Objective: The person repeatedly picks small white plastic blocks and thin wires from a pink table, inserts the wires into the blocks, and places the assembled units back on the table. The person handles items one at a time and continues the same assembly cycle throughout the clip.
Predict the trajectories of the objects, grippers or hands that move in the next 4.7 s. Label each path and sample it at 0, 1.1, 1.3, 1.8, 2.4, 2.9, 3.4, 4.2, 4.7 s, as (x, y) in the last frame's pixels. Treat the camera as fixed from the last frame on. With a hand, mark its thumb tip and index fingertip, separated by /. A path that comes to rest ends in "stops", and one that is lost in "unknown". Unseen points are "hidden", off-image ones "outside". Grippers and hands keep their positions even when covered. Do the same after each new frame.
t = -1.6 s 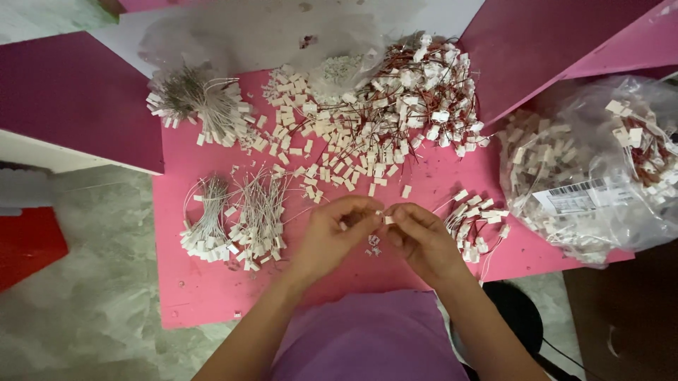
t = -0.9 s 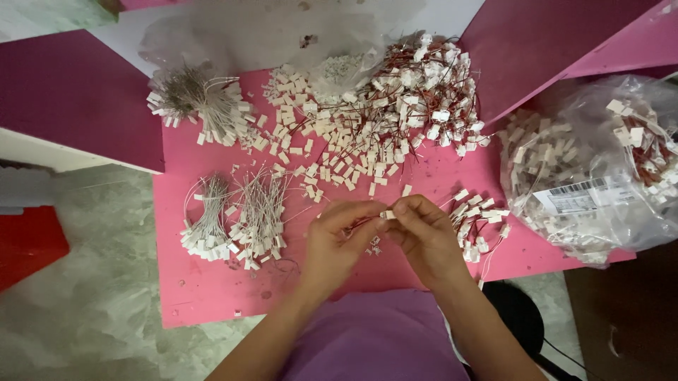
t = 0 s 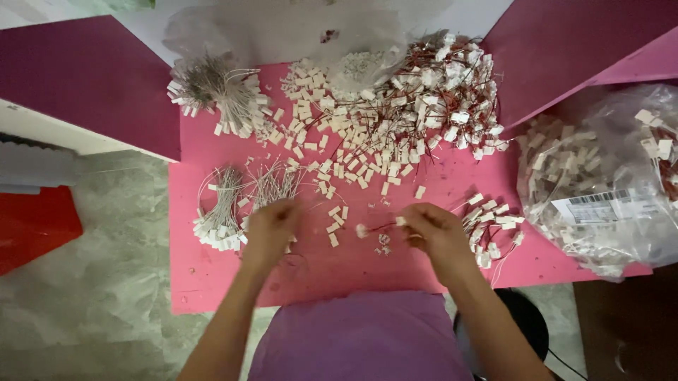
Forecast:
small white plastic block: (402, 221) (353, 263) (367, 265) (374, 272) (407, 241) (406, 247) (416, 259) (414, 243) (412, 233)
red wire with white connector: (377, 228) (354, 281) (372, 291) (383, 290) (419, 270) (419, 279) (428, 289) (384, 291) (406, 263)
white wire with plug: hidden (330, 229) (329, 232) (332, 235) (361, 205) (360, 210) (352, 210) (351, 226) (382, 220)
left hand: (306, 211)/(304, 214) (329, 217)/(339, 215) (291, 189)/(317, 194) (286, 176)/(338, 189) (351, 219)/(355, 218) (358, 209)/(358, 193) (300, 193)/(302, 197) (347, 187)/(356, 191) (373, 237)/(374, 241)
right hand: (407, 214)/(402, 217) (339, 244)/(331, 244) (351, 251)/(339, 254) (352, 260)/(348, 269) (393, 223)/(382, 237) (390, 229)/(383, 246) (395, 242)/(387, 255) (362, 259)/(356, 255) (397, 205)/(388, 204)

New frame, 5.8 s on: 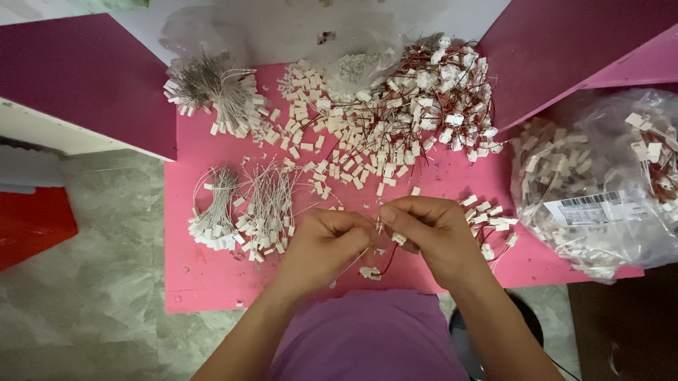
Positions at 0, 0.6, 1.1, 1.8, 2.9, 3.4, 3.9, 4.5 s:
small white plastic block: (399, 238) (396, 231) (393, 235) hidden (451, 213) (399, 227) (410, 227) (405, 215)
red wire with white connector: (381, 267) (376, 258) (376, 258) hidden (434, 208) hidden hidden (379, 218)
white wire with plug: (366, 249) (377, 225) (350, 262) hidden (412, 207) (394, 223) (373, 242) (381, 220)
left hand: (367, 234)/(380, 245) (365, 238)/(369, 247) (372, 242)/(368, 262) (376, 237)/(371, 244) (371, 247)/(371, 240) (384, 216)/(384, 207) (402, 221)/(404, 205) (396, 227)/(397, 210)
right hand: (389, 212)/(382, 217) (393, 206)/(382, 215) (391, 213)/(383, 229) (378, 215)/(372, 213) (463, 208)/(453, 210) (407, 215)/(395, 224) (411, 213)/(403, 216) (418, 204)/(410, 203)

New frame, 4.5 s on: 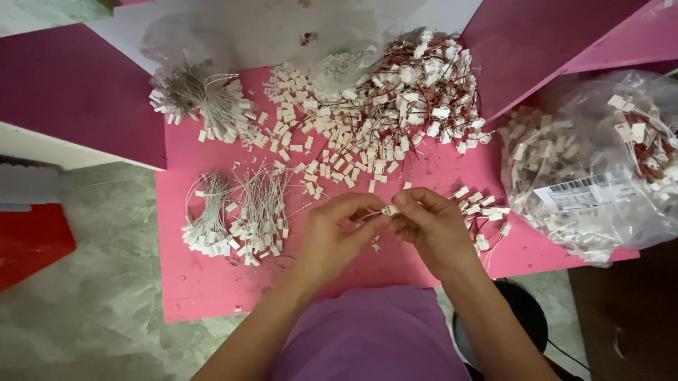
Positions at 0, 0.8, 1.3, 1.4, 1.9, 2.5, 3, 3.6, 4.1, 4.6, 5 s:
tangled heap of red wires with connectors: (427, 90) (427, 90) (427, 90) (427, 90) (427, 90) (427, 90) (427, 90) (427, 90) (433, 99) (460, 79) (451, 63)
small white plastic block: (407, 186) (407, 186) (407, 186) (407, 186) (407, 186) (393, 202) (381, 216) hidden hidden hidden hidden
left hand: (383, 222)/(383, 206) (382, 217)/(383, 201) (386, 224)/(383, 208) (388, 225)/(384, 209) (330, 224)/(326, 219) (319, 215)/(314, 211) (287, 228)/(279, 229) (297, 212)/(292, 205) (412, 141)/(414, 84) (440, 84)/(443, 65) (420, 107)/(423, 90)
right hand: (405, 198)/(398, 198) (404, 199)/(400, 202) (397, 205)/(395, 209) (400, 207)/(397, 211) (491, 190)/(492, 197) (404, 186)/(404, 180) (378, 206)/(374, 211) (353, 228)/(348, 224) (388, 268)/(384, 267) (418, 261)/(412, 261) (465, 207)/(462, 202)

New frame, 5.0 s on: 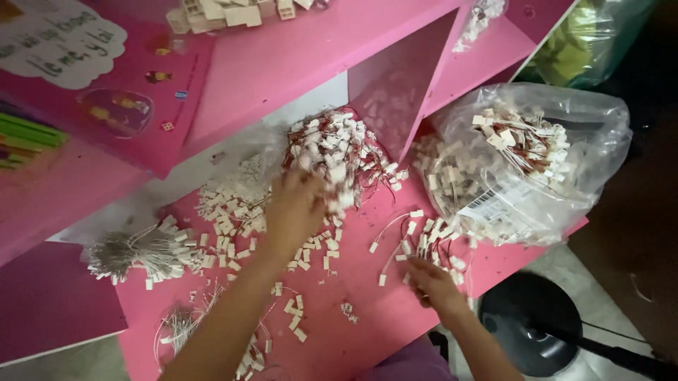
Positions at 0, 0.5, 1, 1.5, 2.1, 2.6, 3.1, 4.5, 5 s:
tangled heap of red wires with connectors: (337, 159) (337, 179) (326, 188) stops
red wire with white connector: hidden hidden hidden (322, 297) (301, 334) (294, 365) (275, 373) outside outside
left hand: (324, 204)/(321, 190) (322, 251)/(322, 205) (314, 296)/(314, 282) (309, 293)/(324, 289) (282, 296)/(285, 292) (300, 328)/(295, 333) (293, 326)/(290, 329) (297, 364)/(287, 371) (295, 357)/(290, 358)
right hand: (408, 270)/(408, 261) (393, 265)/(389, 264) (337, 268)/(343, 256) (330, 302)/(325, 305) (310, 343)/(301, 356) (315, 303)/(309, 303) (317, 299)/(304, 292) (339, 298)/(326, 319) (332, 302)/(323, 324)

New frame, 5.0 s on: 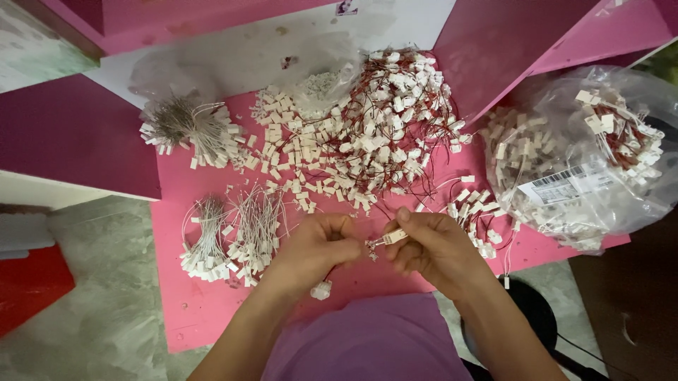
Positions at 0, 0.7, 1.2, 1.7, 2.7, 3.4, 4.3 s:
small white plastic block: (395, 236) (379, 234) (379, 230) (433, 219) (395, 237) (393, 221) (388, 225)
red wire with white connector: (328, 278) (330, 276) (336, 270) (405, 245) (372, 270) (368, 234) (351, 235)
left hand: (359, 252)/(355, 251) (365, 243)/(357, 245) (369, 237)/(370, 236) (366, 239)/(367, 235) (383, 230)/(385, 221) (379, 235)/(381, 218) (327, 217)/(333, 207)
right hand: (405, 211)/(387, 232) (385, 215)/(372, 231) (388, 213)/(372, 223) (443, 195)/(431, 218) (398, 220)/(386, 225) (404, 201)/(397, 220) (395, 208)/(389, 229)

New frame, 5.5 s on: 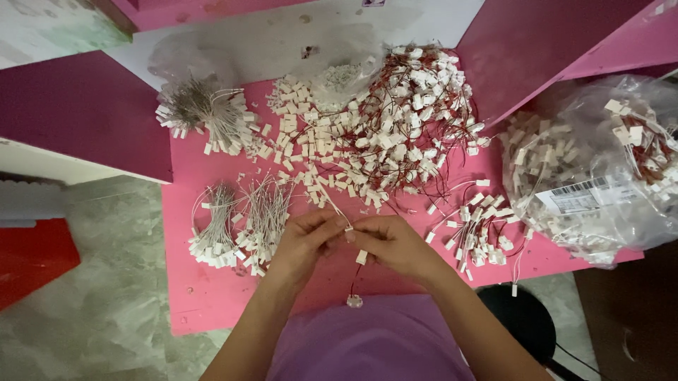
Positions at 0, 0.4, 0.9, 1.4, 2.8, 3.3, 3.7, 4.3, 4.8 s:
small white plastic block: (362, 256) (367, 259) (394, 234) (400, 227) (408, 217) (407, 214) (404, 220) (390, 223) (460, 209)
red wire with white connector: (355, 287) (360, 288) (373, 263) (373, 259) hidden hidden (364, 255) (405, 240) (433, 230)
white wire with plug: (334, 205) (333, 199) (377, 208) (381, 212) (390, 223) (389, 224) (386, 226) (405, 229) (418, 231)
left hand: (339, 220)/(345, 224) (337, 203)/(341, 207) (375, 224)/(375, 220) (375, 226)/(376, 227) (375, 235)/(371, 238) (378, 237)/(364, 246) (373, 234)/(368, 237) (376, 233)/(374, 236) (367, 236)/(367, 233)
right hand: (350, 237)/(346, 243) (353, 239)/(347, 238) (389, 209)/(377, 202) (400, 196)/(391, 198) (419, 189)/(404, 205) (420, 185)/(405, 207) (412, 190)/(400, 214) (395, 201)/(385, 217) (466, 186)/(456, 206)

